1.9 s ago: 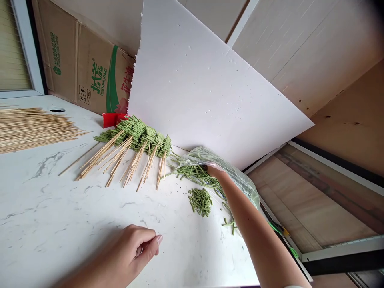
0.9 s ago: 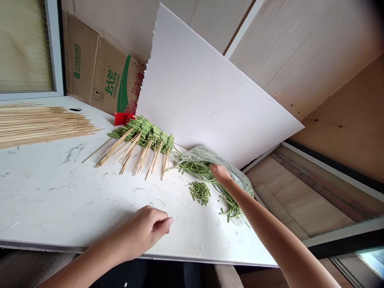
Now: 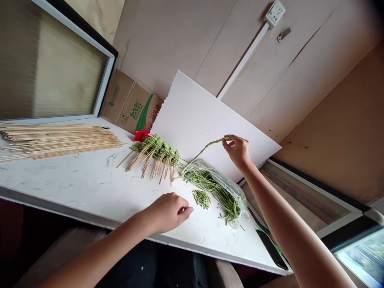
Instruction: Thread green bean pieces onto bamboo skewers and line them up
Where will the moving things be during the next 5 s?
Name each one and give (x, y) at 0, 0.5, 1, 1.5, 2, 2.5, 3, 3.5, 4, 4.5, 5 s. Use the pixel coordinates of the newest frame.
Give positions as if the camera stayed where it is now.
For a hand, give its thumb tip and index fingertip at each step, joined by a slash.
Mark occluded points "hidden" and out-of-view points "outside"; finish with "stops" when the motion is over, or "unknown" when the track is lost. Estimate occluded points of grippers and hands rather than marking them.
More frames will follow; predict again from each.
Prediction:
long green bean: (202, 150) (168, 168) (148, 194) (145, 194) (142, 198) (152, 204) (167, 205) (170, 203) (172, 201) (172, 210) (173, 211)
right hand: (224, 140)/(222, 139) (198, 168)/(198, 173) (180, 190)/(177, 197) (181, 195)/(181, 196) (183, 198)/(183, 195) (181, 206)/(182, 198) (184, 205)/(181, 207) (187, 205)/(181, 207) (192, 203)/(186, 204) (190, 202)/(190, 200) (185, 213)/(186, 200)

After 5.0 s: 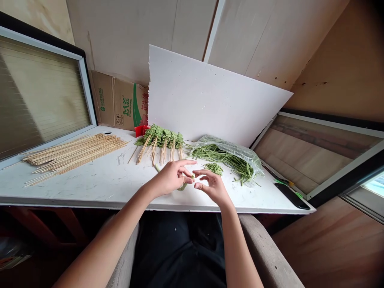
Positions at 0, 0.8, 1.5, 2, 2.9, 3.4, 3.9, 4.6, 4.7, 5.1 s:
long green bean: (182, 185) (188, 179) (187, 180) (186, 179) (183, 179) (179, 175) (179, 172) (187, 176) (188, 175) (185, 179)
left hand: (193, 181)/(197, 163) (191, 183)/(191, 182) (192, 185)/(193, 183) (189, 182)/(195, 182) (183, 180)/(186, 188) (187, 176)/(194, 176) (191, 178)/(196, 174) (190, 183)/(191, 175) (188, 179)/(190, 177) (189, 182)/(192, 183)
right hand: (193, 184)/(193, 174) (196, 180)/(198, 177) (196, 177)/(193, 179) (195, 179)/(194, 180) (193, 177)/(193, 179) (208, 172)/(206, 170) (203, 176)/(204, 175) (197, 178)/(196, 176) (198, 178)/(198, 176) (192, 180)/(191, 179)

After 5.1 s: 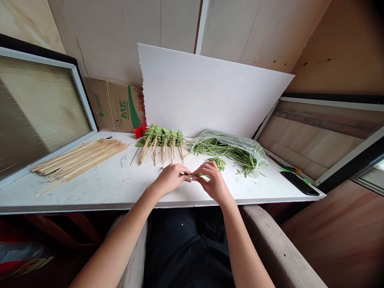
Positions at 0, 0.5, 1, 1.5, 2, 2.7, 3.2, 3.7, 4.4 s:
long green bean: (186, 175) (186, 175) (186, 178) (187, 172) (174, 175) (177, 175) (167, 173) (156, 173) (155, 174)
short green bean piece: hidden hidden hidden hidden hidden hidden (200, 174) (210, 172) (206, 176)
left hand: (190, 178)/(194, 179) (186, 177)/(194, 181) (185, 178)/(191, 183) (184, 172)/(190, 177) (183, 175)/(188, 183) (184, 177)/(189, 183) (181, 175)/(184, 181) (177, 169)/(180, 174) (179, 169)/(181, 175)
right hand: (193, 176)/(191, 175) (193, 175)/(194, 177) (194, 178)/(194, 179) (196, 171)/(192, 170) (198, 173)/(190, 175) (196, 171)/(195, 176) (203, 170)/(200, 174) (204, 172)/(207, 161) (204, 174)/(204, 171)

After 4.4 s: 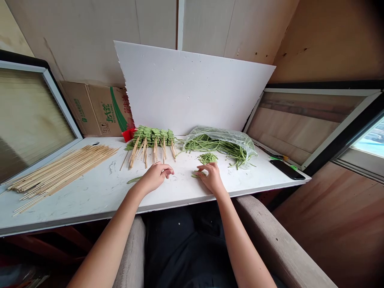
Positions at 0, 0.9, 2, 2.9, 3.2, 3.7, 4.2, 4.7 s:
long green bean: (146, 177) (171, 173) (175, 174) (178, 173) (173, 169) (171, 172) (176, 174) (179, 172)
short green bean piece: hidden hidden hidden hidden (193, 167) (203, 170) hidden hidden
left hand: (170, 170)/(173, 175) (177, 176)/(180, 169) (175, 172)/(180, 178) (183, 171)/(185, 177) (179, 168)/(184, 169) (181, 172)/(182, 172) (183, 177)/(183, 164) (181, 174)/(181, 171)
right hand: (196, 171)/(197, 168) (178, 174)/(176, 172) (181, 174)/(177, 172) (186, 169)/(184, 171) (191, 169)/(190, 164) (204, 169)/(202, 169) (184, 180)/(181, 171) (187, 173)/(187, 170)

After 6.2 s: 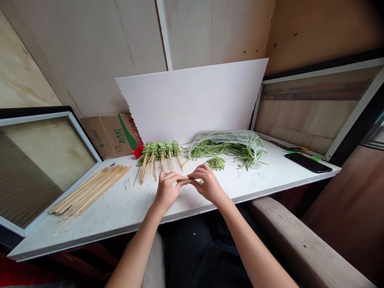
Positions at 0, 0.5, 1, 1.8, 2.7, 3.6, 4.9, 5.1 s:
long green bean: (186, 180) (183, 181) (185, 183) (185, 180) (185, 184) (163, 182) (183, 180) (184, 181)
left hand: (186, 180)/(187, 180) (187, 182)/(188, 179) (185, 183)/(188, 184) (185, 178)/(187, 179) (188, 183)/(187, 192) (171, 181)/(174, 186) (185, 180)/(186, 178) (186, 180)/(188, 179)
right hand: (187, 181)/(185, 178) (190, 178)/(188, 178) (188, 181)/(187, 182) (189, 179)/(187, 177) (188, 181)/(188, 183) (213, 170)/(212, 172) (189, 182)/(188, 178) (188, 183)/(187, 179)

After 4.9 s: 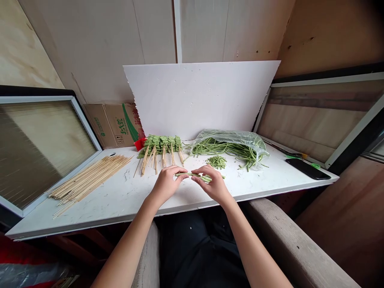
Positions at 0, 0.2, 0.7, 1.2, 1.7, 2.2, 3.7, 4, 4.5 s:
long green bean: (187, 174) (187, 176) (189, 178) (189, 181) (166, 166) (179, 180) hidden hidden hidden
short green bean piece: hidden hidden hidden hidden (243, 163) (223, 175) (193, 175) stops
left hand: (189, 175)/(190, 173) (189, 175)/(191, 174) (188, 179)/(193, 181) (189, 180)/(194, 184) (174, 167)/(175, 167) (183, 181)/(185, 179) (113, 173)/(115, 170) (107, 183)/(106, 183) (99, 189)/(104, 187)
right hand: (193, 177)/(191, 173) (192, 178)/(191, 175) (195, 177)/(191, 179) (194, 182)/(193, 181) (239, 161)/(238, 159) (223, 172)/(222, 173) (191, 176)/(194, 173) stops

